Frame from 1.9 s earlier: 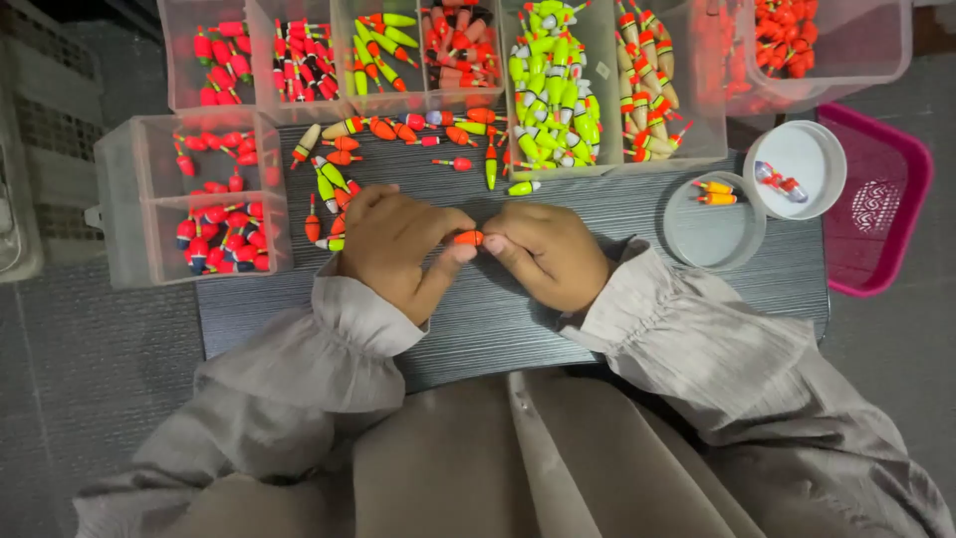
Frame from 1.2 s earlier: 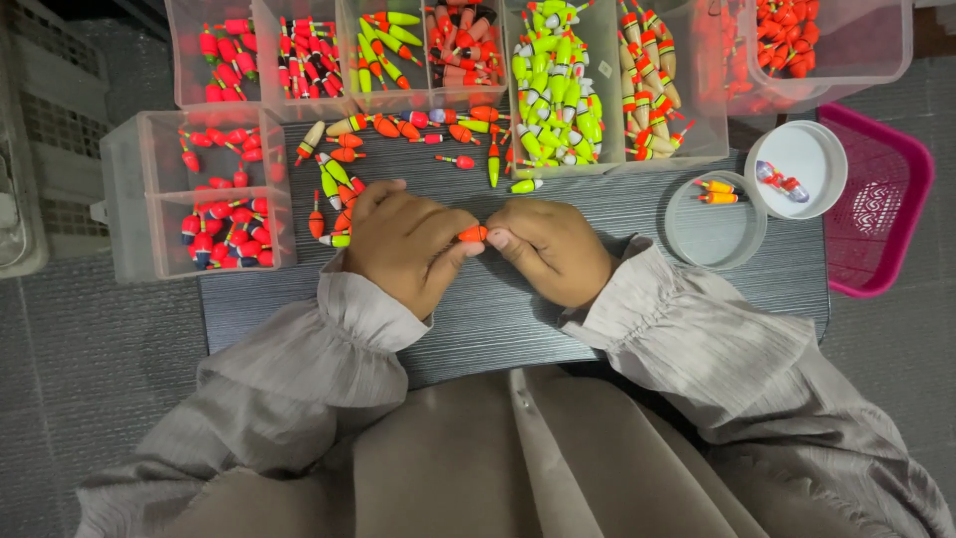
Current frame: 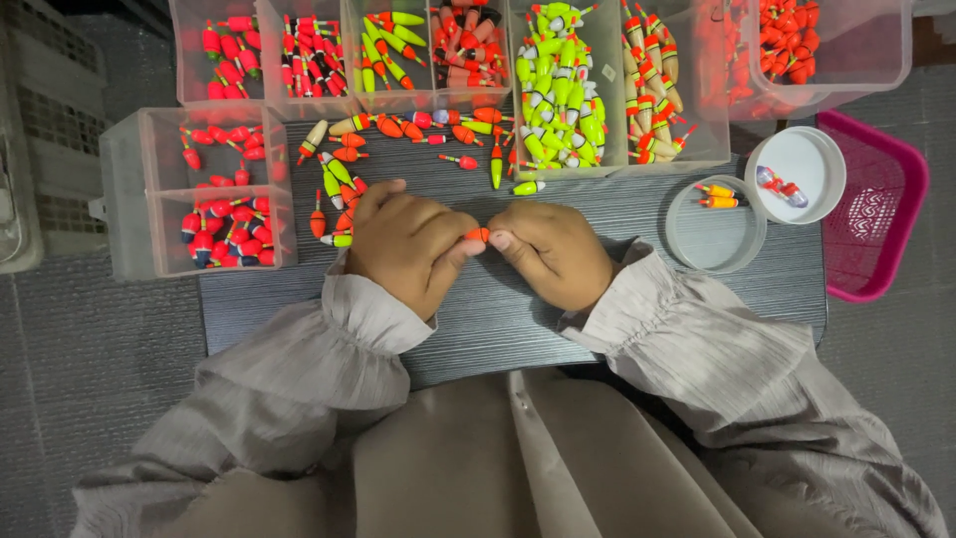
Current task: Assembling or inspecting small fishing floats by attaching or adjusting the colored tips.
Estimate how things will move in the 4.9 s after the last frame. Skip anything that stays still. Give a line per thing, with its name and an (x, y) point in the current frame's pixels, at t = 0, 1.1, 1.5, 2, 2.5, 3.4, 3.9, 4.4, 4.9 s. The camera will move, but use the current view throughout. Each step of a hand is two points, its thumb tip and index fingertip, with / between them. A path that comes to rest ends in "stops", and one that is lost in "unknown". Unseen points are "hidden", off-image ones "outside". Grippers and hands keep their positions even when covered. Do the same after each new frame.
orange fishing float: (476, 235) (475, 231) (475, 231) (475, 232) (475, 231) (472, 232) (592, 136) hidden hidden
small red fishing float: (468, 163) (468, 163) (468, 163) (468, 163) (468, 163) (468, 163) (468, 163) (471, 173) (501, 244)
left hand: (479, 243)/(470, 227) (479, 242)/(474, 223) (478, 238)/(474, 223) (480, 244)/(479, 217) (477, 240)/(474, 222) (483, 247)/(476, 216) (468, 219)/(470, 173) (456, 169)/(454, 167) (494, 248)/(499, 244)
right hand: (498, 227)/(477, 233) (497, 232)/(481, 234) (495, 232)/(481, 232) (493, 235)/(480, 236) (495, 233)/(481, 231) (493, 234)/(481, 234) (610, 162)/(611, 164) (763, 72)/(759, 115) (514, 252)/(500, 237)

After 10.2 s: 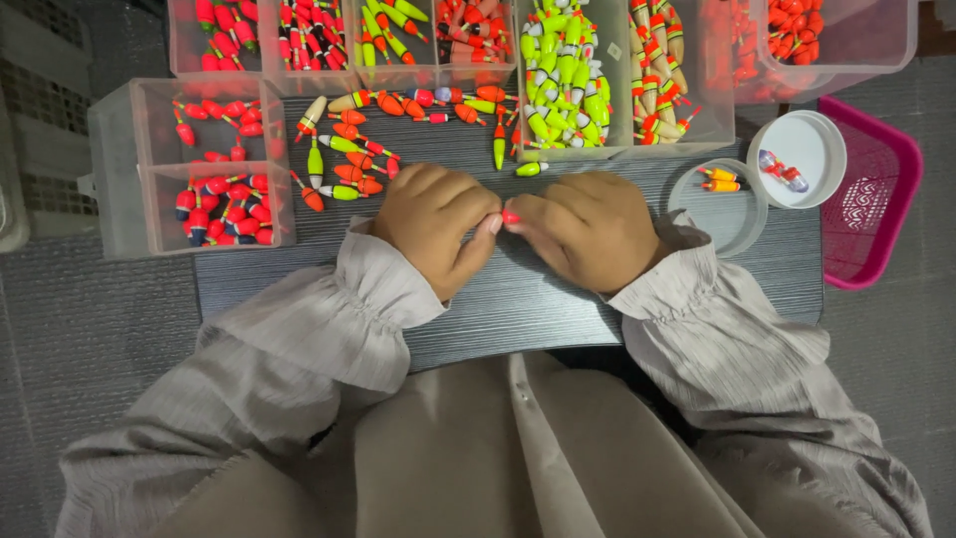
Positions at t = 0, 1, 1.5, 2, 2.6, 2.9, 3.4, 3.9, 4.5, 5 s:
small red fishing float: (393, 167) (393, 167) (411, 172) (505, 237) (503, 233) stops
left hand: (494, 222)/(501, 211) (218, 137)/(206, 153) (401, 168)/(383, 167) (490, 241)/(476, 237) (483, 229)/(478, 227) (483, 228)/(481, 225) (487, 233)/(482, 229) (483, 228)/(479, 223) stops
right hand: (515, 220)/(515, 204) (504, 232)/(511, 194) (506, 231)/(508, 196) (505, 239)/(500, 222) (498, 238)/(501, 218) (501, 236)/(502, 213) (496, 244)/(505, 220) (496, 241)/(500, 213) (498, 240)/(500, 215) (502, 234)/(501, 217)

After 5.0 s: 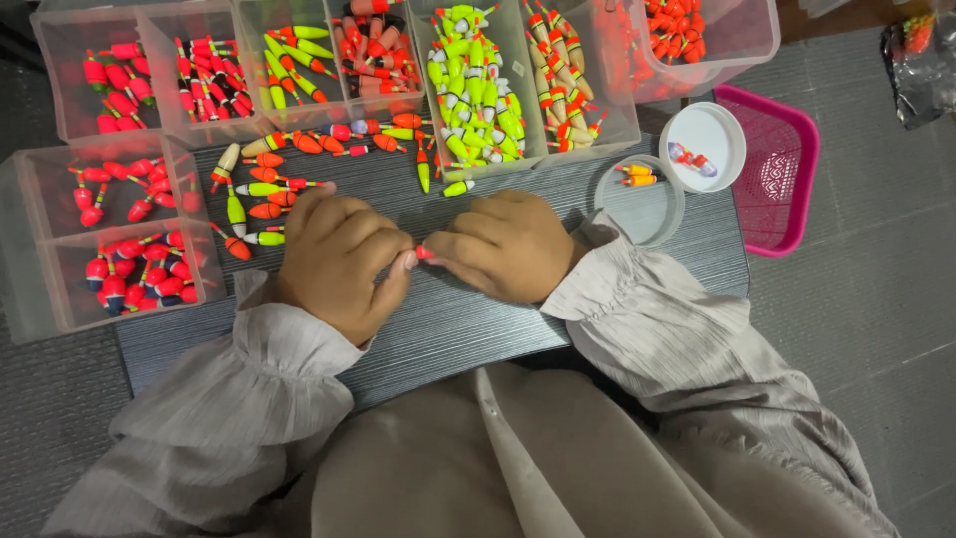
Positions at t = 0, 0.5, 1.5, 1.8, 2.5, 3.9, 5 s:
orange fishing float: (295, 225) (295, 225) (295, 225) (295, 225) (316, 233) hidden (416, 242)
left hand: (409, 254)/(407, 246) (412, 256)/(412, 251) (411, 253)/(408, 247) (95, 215)/(56, 205) (260, 229)/(276, 236) (369, 202)/(372, 165) (423, 247)/(409, 236)
right hand: (430, 259)/(427, 243) (427, 265)/(428, 242) (427, 266)/(430, 243) (425, 269)/(425, 235) (426, 266)/(425, 235) (425, 246)/(410, 203) (434, 250)/(434, 236)

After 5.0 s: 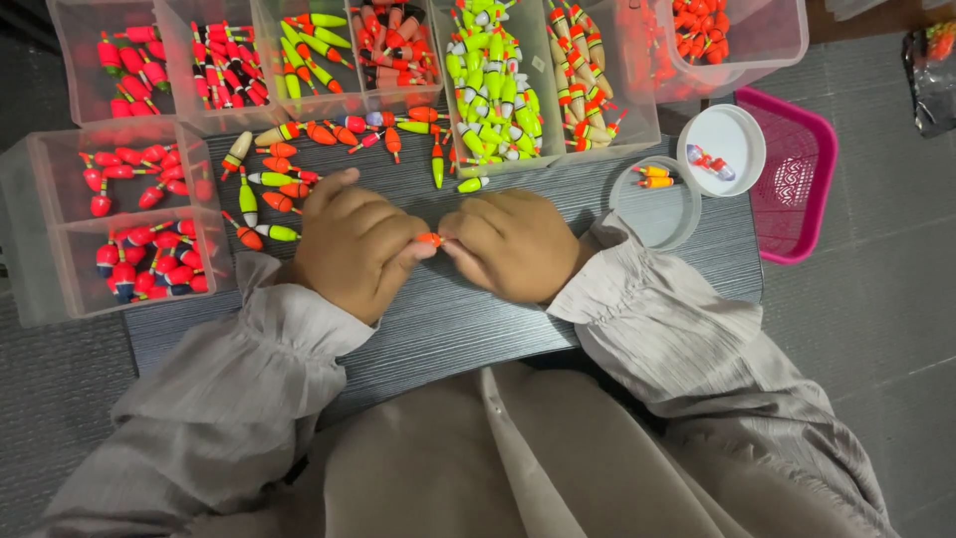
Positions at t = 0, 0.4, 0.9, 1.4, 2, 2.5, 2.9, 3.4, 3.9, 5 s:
orange fishing float: (278, 200) (278, 200) (278, 200) (278, 200) (278, 200) (278, 200) (300, 202) (325, 204) (388, 160) (388, 160)
neon yellow and white fishing float: (273, 179) (273, 179) (273, 179) (273, 179) (273, 179) (273, 179) (287, 188) (303, 198) (318, 207) (438, 263)
left hand: (435, 244)/(421, 233) (436, 251)/(420, 230) (435, 249)/(424, 231) (433, 250)/(435, 223) (432, 246)/(425, 223) (434, 249)/(429, 221) (228, 170)/(254, 172) (268, 183)/(286, 188) (278, 186)/(300, 184) (448, 268)/(433, 256)
right hand: (446, 248)/(446, 233) (447, 247)/(448, 239) (446, 248)/(454, 241) (451, 244)/(449, 235) (450, 240)/(448, 228) (448, 243)/(449, 233) (669, 79)/(663, 75) (721, 42)/(737, 19) (550, 138)/(545, 124) (446, 265)/(460, 254)

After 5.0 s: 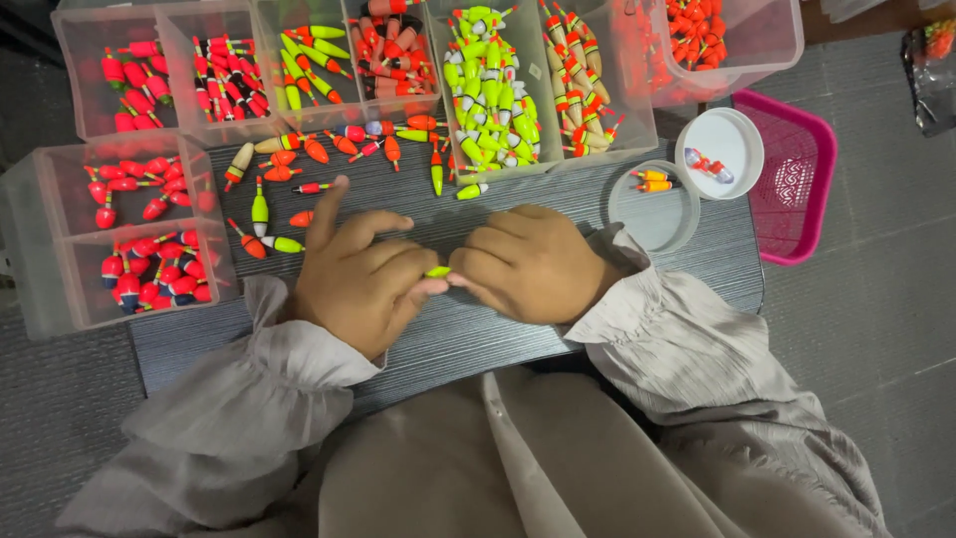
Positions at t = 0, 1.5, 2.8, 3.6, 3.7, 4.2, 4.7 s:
left hand: (447, 277)/(432, 265) (431, 269)/(427, 255) (436, 267)/(423, 249) (433, 265)/(429, 247) (436, 268)/(429, 243) (427, 260)/(430, 250) (434, 265)/(430, 252)

